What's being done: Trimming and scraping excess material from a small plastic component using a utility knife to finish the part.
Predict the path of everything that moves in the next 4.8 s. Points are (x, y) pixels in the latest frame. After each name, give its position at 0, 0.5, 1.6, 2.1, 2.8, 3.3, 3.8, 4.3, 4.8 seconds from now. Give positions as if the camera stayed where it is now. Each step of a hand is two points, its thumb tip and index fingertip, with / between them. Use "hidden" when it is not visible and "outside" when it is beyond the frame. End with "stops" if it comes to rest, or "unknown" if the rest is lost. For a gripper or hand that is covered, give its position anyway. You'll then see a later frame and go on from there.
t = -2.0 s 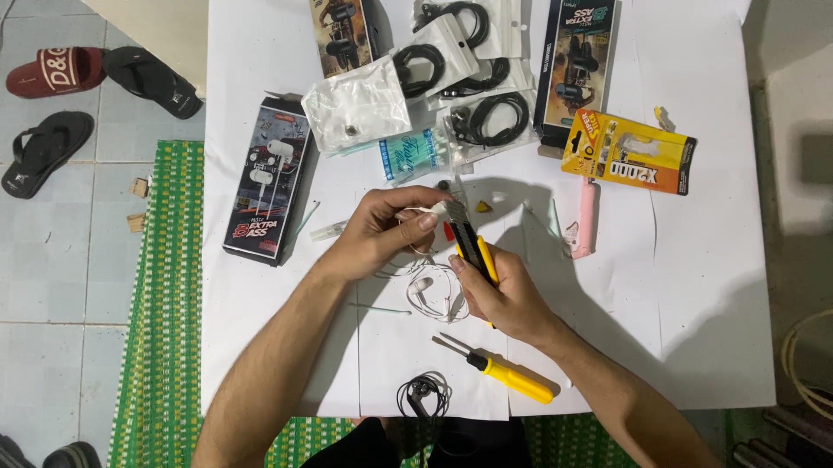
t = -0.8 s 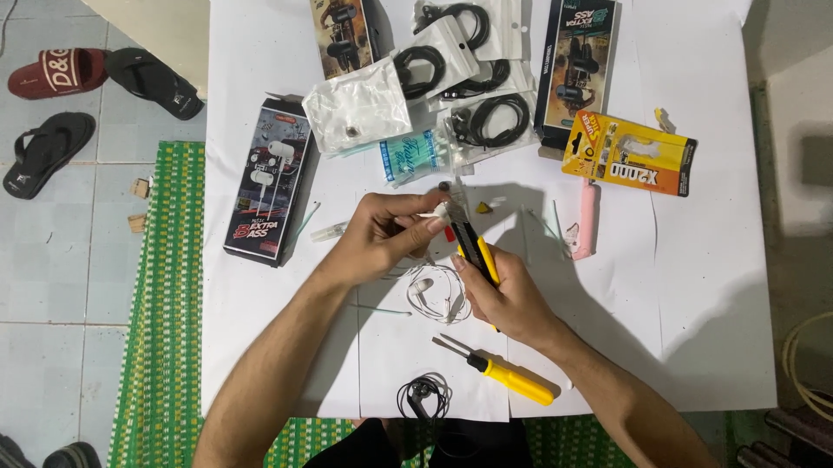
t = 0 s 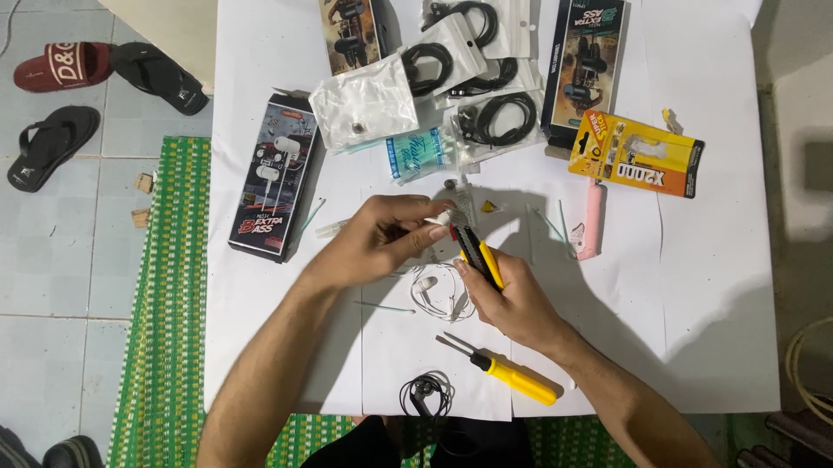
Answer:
yellow and black utility knife: (479, 260) (481, 259) (483, 259) (481, 261) (474, 272) (478, 274) stops
white wired earphones: (441, 220) (445, 222) (447, 220) (445, 220) (437, 237) (443, 236) (441, 240) (436, 246) (433, 249)
left hand: (440, 234)/(458, 211) (439, 223)/(463, 205) (446, 224)/(474, 237) (445, 222)/(463, 241) (440, 242)/(442, 259) (444, 248)/(446, 259) (443, 242)/(450, 257) (440, 252)/(438, 267) (439, 254)/(432, 272)
right hand: (462, 269)/(471, 291) (467, 265)/(474, 291) (468, 265)/(472, 286) (465, 268)/(469, 289) (458, 285)/(474, 314) (462, 287)/(478, 316) (461, 288)/(475, 316) (459, 292)/(483, 325) (458, 294)/(493, 329)

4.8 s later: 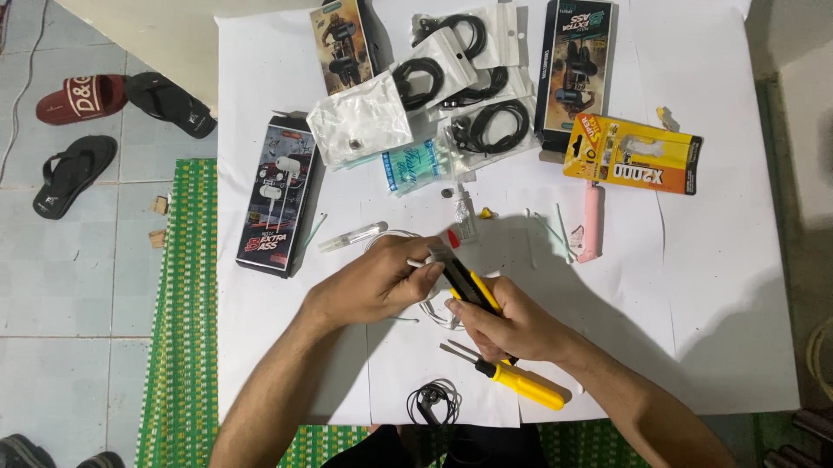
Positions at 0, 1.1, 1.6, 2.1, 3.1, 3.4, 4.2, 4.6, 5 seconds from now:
yellow and black utility knife: (472, 290) (476, 287) (474, 290) (478, 283) (477, 289) (475, 288) (476, 295) (483, 287) (513, 269)
white wired earphones: (427, 263) (435, 259) (430, 267) (434, 258) (433, 261) (431, 262) (426, 273) (440, 261) (449, 267)
left hand: (432, 267)/(427, 285) (431, 266)/(443, 281) (434, 273)/(437, 293) (438, 266)/(447, 278) (437, 271)/(445, 284) (440, 273)/(439, 290) (438, 291)/(418, 310) (452, 278)/(448, 274) (460, 274)/(444, 264)
right hand: (456, 305)/(492, 340) (460, 304)/(480, 334) (462, 311)/(483, 336) (463, 303)/(483, 330) (464, 308)/(471, 322) (464, 308)/(476, 327) (464, 318)/(477, 332) (465, 303)/(479, 322) (486, 265)/(510, 323)

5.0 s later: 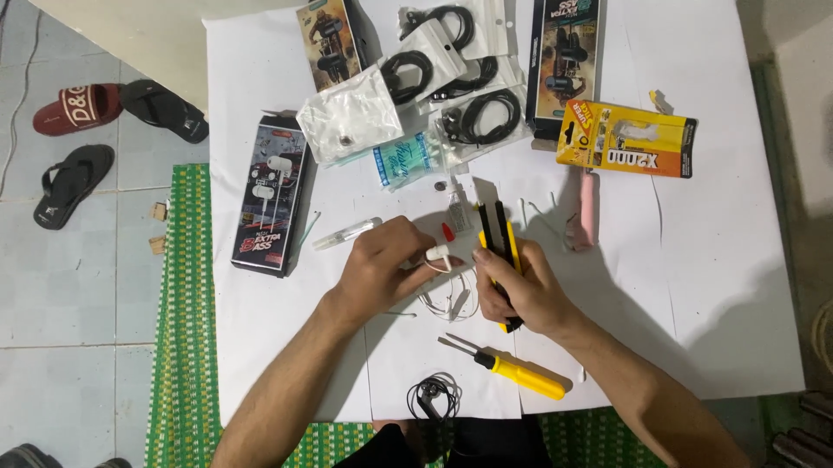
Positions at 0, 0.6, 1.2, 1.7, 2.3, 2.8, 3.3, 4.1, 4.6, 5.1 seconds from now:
yellow and black utility knife: (501, 254) (482, 244) (487, 260) (479, 273) (483, 275) (501, 236) (505, 238) (476, 257) (467, 263) (469, 263)
white wired earphones: (437, 255) (441, 256) (451, 257) (452, 272) (455, 272) (463, 245) (455, 249) (423, 228) stops
left hand: (448, 261)/(432, 253) (449, 256)/(433, 247) (442, 256)/(436, 284) (448, 262)/(438, 291) (445, 258)/(444, 292) (459, 268)/(453, 253) (438, 256)/(449, 276) (407, 221)/(427, 247) (397, 218)/(420, 242) (403, 221)/(419, 251)
right hand: (474, 251)/(501, 308) (460, 261)/(455, 251) (462, 265)/(461, 254) (455, 280)/(465, 280) (456, 285)/(468, 285) (476, 247)/(458, 249) (475, 255)/(459, 241) (464, 262)/(465, 282) (458, 271)/(463, 291) (457, 273)/(460, 286)

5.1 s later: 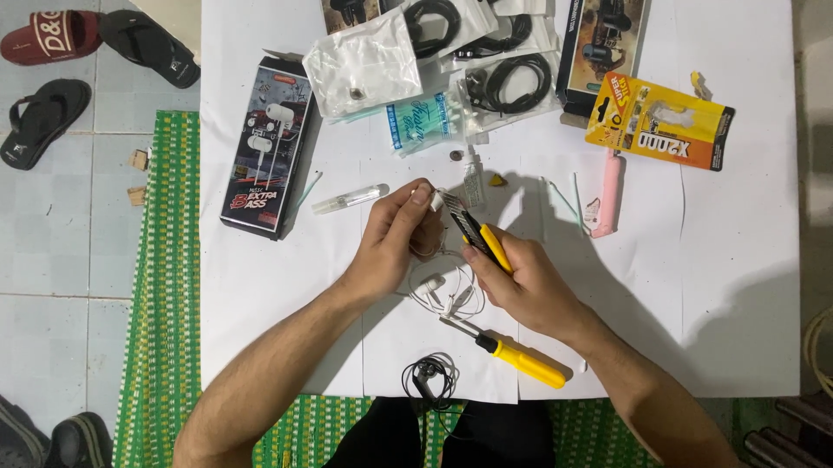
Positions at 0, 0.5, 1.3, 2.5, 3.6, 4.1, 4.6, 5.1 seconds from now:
left hand: (420, 193)/(433, 227) (431, 205)/(438, 225) (420, 193)/(429, 222) (431, 206)/(447, 233) (425, 192)/(430, 224) (429, 196)/(443, 230) (438, 199)/(451, 235) (424, 189)/(439, 221)

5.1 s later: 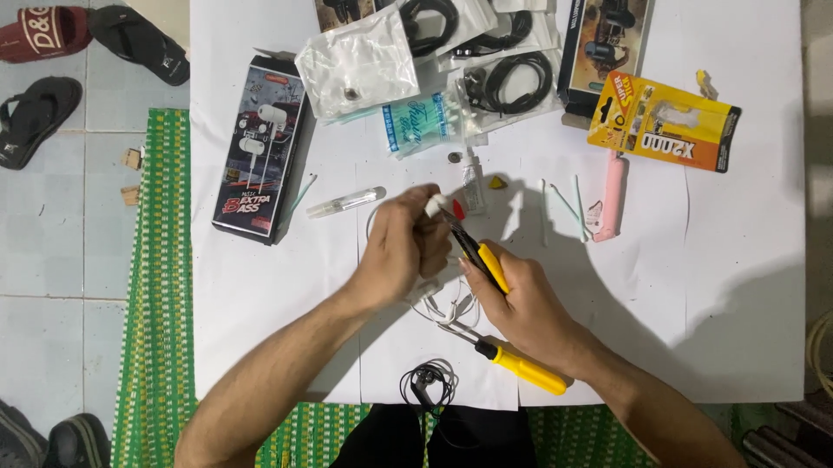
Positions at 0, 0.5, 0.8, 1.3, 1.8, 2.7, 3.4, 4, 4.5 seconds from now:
white wired earphones: (435, 207) (442, 211) (446, 212) (447, 221) (447, 214) (448, 207) (450, 209) (447, 203) (450, 202)
left hand: (424, 197)/(439, 230) (424, 196)/(445, 238) (431, 199)/(450, 240) (431, 207)/(452, 248) (433, 201)/(444, 239) (431, 194)/(450, 236) (431, 192)/(449, 231) (430, 191)/(440, 231) (434, 193)/(445, 220)
right hand: (463, 266)/(470, 282) (462, 267)/(469, 278) (463, 269)/(467, 274) (463, 266)/(467, 274) (464, 261)/(467, 267) stops

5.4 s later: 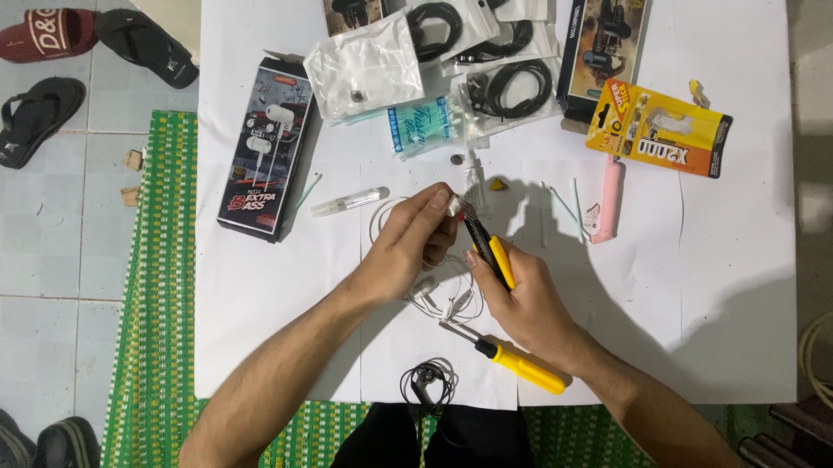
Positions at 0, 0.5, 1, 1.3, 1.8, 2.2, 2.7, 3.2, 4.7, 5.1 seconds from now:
left hand: (436, 197)/(453, 228) (442, 213)/(455, 225) (450, 227)/(453, 222) (447, 221)/(445, 214) (441, 211)/(445, 206) (436, 206)/(443, 203) (438, 215)/(441, 215) (442, 214)/(446, 218) stops
right hand: (468, 263)/(471, 265) (468, 265)/(470, 265) (469, 268)/(472, 262) (469, 266)/(472, 268) (470, 266)/(475, 287) (470, 269)/(482, 305) (469, 260)/(501, 323) (471, 251)/(503, 314) (470, 250)/(494, 300) (471, 249)/(490, 283)

